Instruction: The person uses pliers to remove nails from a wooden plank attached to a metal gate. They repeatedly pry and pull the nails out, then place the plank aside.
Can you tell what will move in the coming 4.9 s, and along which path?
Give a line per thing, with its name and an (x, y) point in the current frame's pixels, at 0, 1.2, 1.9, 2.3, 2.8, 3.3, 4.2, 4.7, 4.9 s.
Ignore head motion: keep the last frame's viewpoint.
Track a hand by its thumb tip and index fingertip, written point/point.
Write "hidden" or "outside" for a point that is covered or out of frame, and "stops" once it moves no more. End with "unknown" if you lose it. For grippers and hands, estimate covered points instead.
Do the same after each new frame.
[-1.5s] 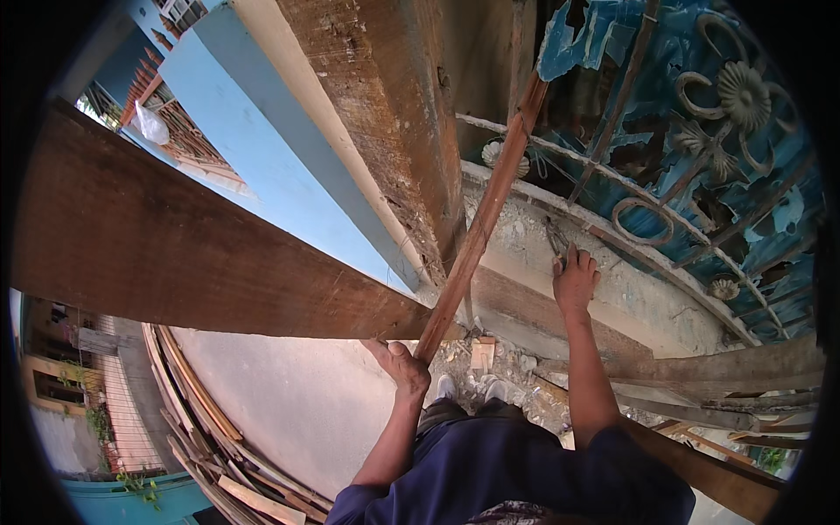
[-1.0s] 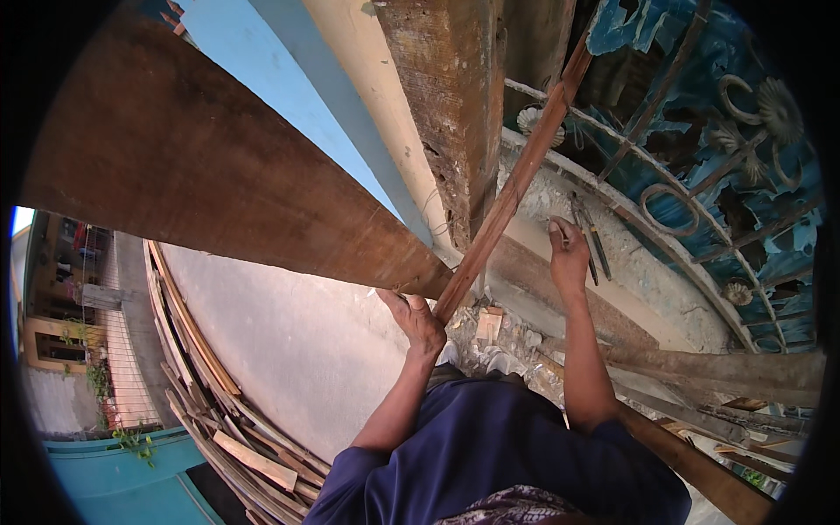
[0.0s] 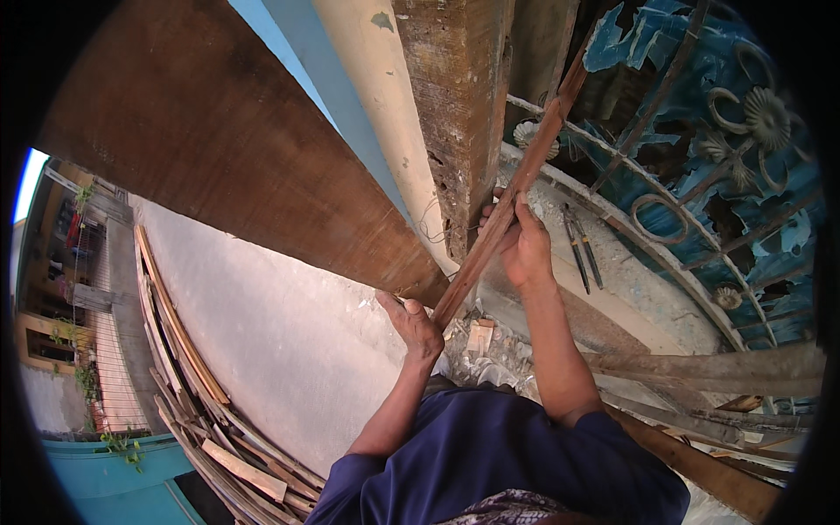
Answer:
left hand: (411, 302)/(380, 272) (396, 312)/(379, 273) (394, 309)/(373, 274) (394, 310)/(374, 274) (394, 308)/(377, 274) stops

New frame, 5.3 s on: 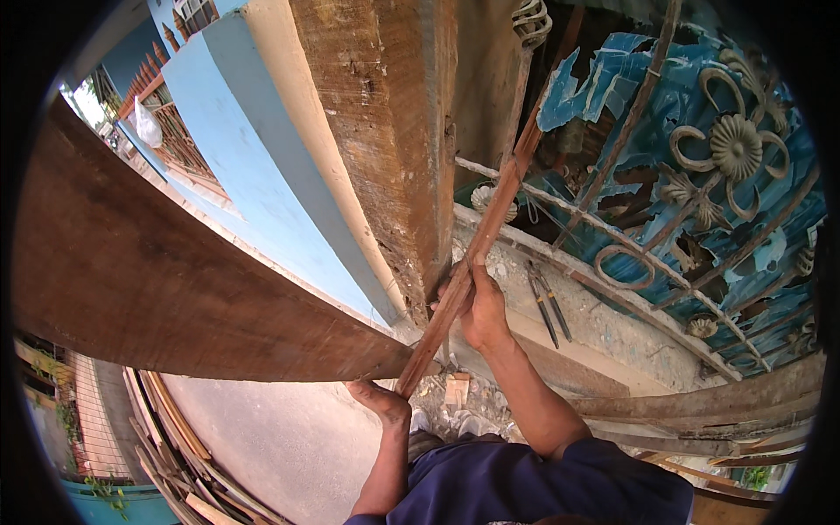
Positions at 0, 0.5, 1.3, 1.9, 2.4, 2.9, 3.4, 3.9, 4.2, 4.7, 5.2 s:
right hand: (482, 257)/(457, 271) (483, 256)/(456, 270) (484, 254)/(452, 269) (481, 247)/(461, 245) (488, 234)/(453, 236) (480, 236)/(450, 242) (493, 258)/(462, 252) (483, 234)/(449, 241) stops

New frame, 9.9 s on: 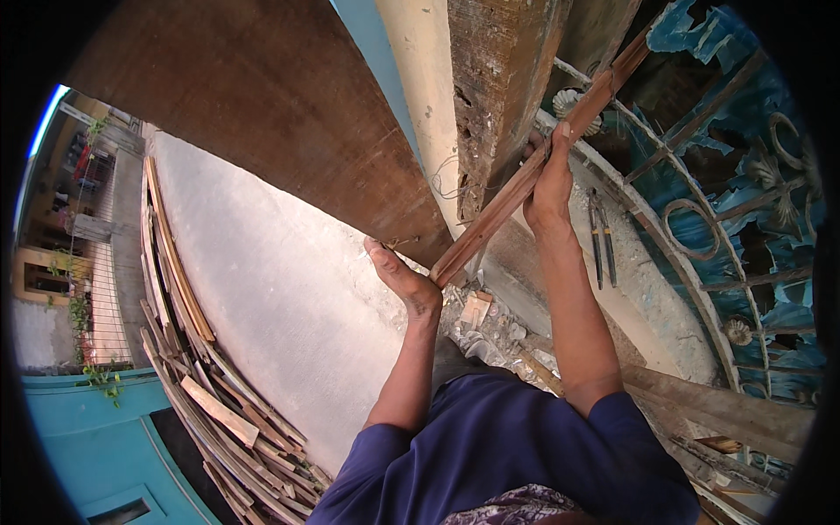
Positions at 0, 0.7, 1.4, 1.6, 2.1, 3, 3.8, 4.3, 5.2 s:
left hand: (372, 256)/(380, 217) (367, 260)/(370, 220) (369, 259)/(373, 222) (370, 260)/(375, 224) (372, 258)/(379, 225) (384, 253)/(397, 222) (383, 247)/(394, 216) (378, 254)/(382, 216) (385, 254)/(376, 217)

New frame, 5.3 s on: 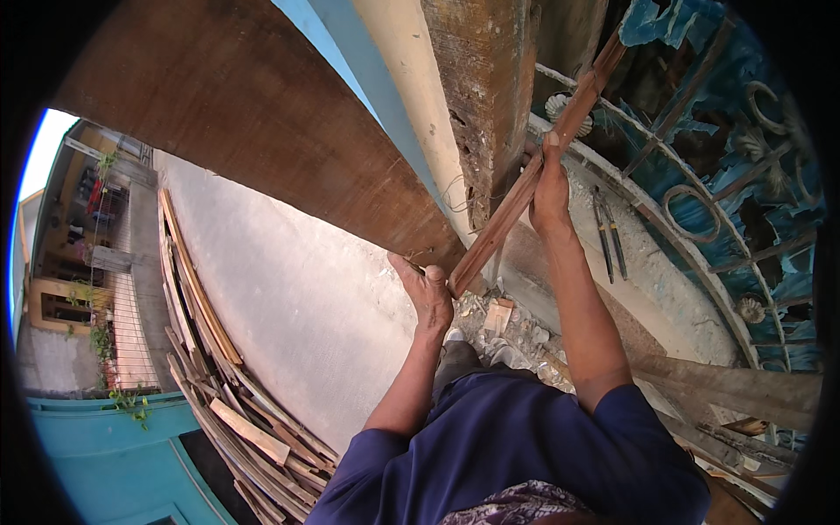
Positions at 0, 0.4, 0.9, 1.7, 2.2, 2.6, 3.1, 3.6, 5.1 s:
narrow reddish wooden strip: (542, 159) (544, 161) (547, 163) (551, 160) (559, 158) (560, 156) (561, 157) (549, 153) (543, 164)
left hand: (438, 269)/(395, 232) (484, 282)/(396, 249) (480, 281)/(415, 238) (483, 287)/(408, 237) (485, 285)/(410, 235) (487, 283)/(416, 234) (486, 285)/(417, 234) (476, 278)/(407, 227) (475, 283)/(401, 244)

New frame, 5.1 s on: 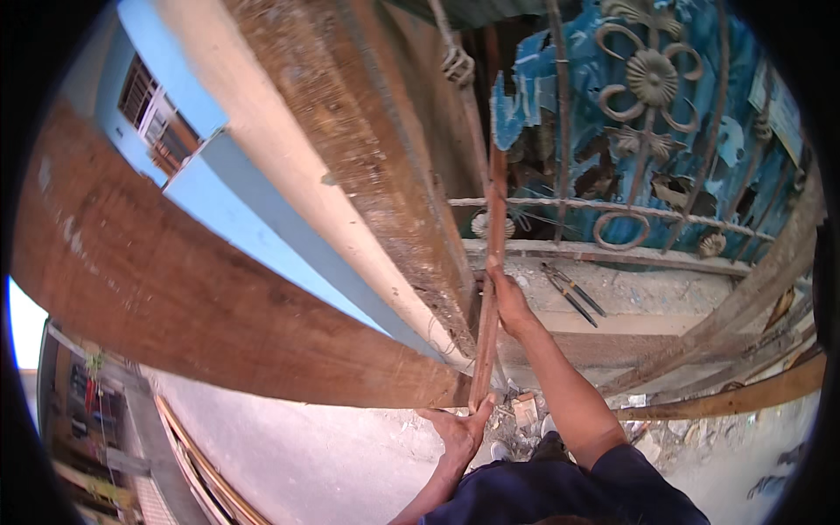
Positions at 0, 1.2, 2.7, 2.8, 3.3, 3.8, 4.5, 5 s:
left hand: (489, 399)/(416, 399) (502, 390)/(428, 383) (489, 395)/(419, 392) (489, 395)/(420, 391) (492, 396)/(430, 392) (491, 396)/(431, 391) (498, 394)/(427, 382) (500, 390)/(429, 382)
right hand: (492, 262)/(476, 282) (507, 252)/(506, 251) (488, 261)/(473, 276) (487, 260)/(473, 276) (507, 259)/(476, 273) (502, 273)/(478, 279) (502, 275)/(483, 276) (505, 272)/(491, 271)

